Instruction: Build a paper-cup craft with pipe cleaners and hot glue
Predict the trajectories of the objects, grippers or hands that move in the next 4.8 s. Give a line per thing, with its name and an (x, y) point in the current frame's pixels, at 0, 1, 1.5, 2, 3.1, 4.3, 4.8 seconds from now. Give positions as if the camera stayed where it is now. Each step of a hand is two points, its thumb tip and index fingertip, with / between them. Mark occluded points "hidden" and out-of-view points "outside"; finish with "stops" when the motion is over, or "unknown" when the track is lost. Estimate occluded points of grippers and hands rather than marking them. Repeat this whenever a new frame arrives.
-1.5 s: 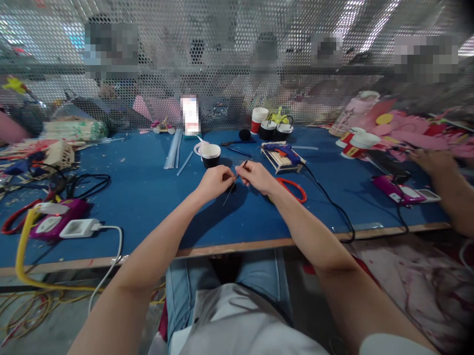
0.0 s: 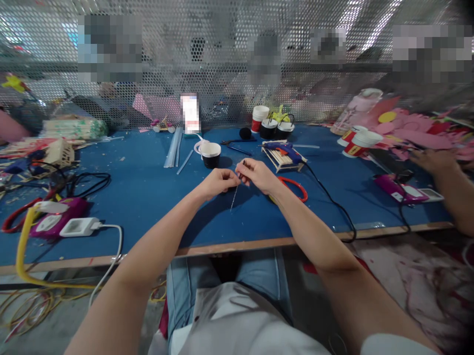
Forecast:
thin metal wire: (238, 183) (231, 174) (184, 136) (200, 152) (238, 183) (237, 178) (237, 178)
left hand: (241, 181)/(236, 185) (230, 161)/(227, 167) (190, 134)/(187, 141) (200, 144)/(195, 149) (235, 181)/(236, 184) (235, 176)/(235, 180) (237, 178)/(235, 180)
right hand: (237, 165)/(239, 172) (241, 157)/(229, 169) (239, 160)/(234, 180) (251, 150)/(245, 157) (236, 167)/(243, 175) stops

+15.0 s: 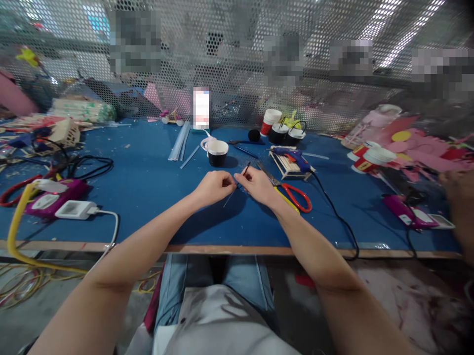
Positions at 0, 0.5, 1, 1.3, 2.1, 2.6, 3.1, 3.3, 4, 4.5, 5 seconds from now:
left hand: (233, 187)/(233, 189) (237, 186)/(233, 189) (238, 185)/(234, 188) (238, 185)/(233, 189) (240, 186)/(232, 191) (243, 186)/(233, 191) (240, 186)/(232, 191) (243, 188)/(237, 191) (243, 187)/(235, 191) (243, 188)/(236, 191) (238, 186)/(235, 189)

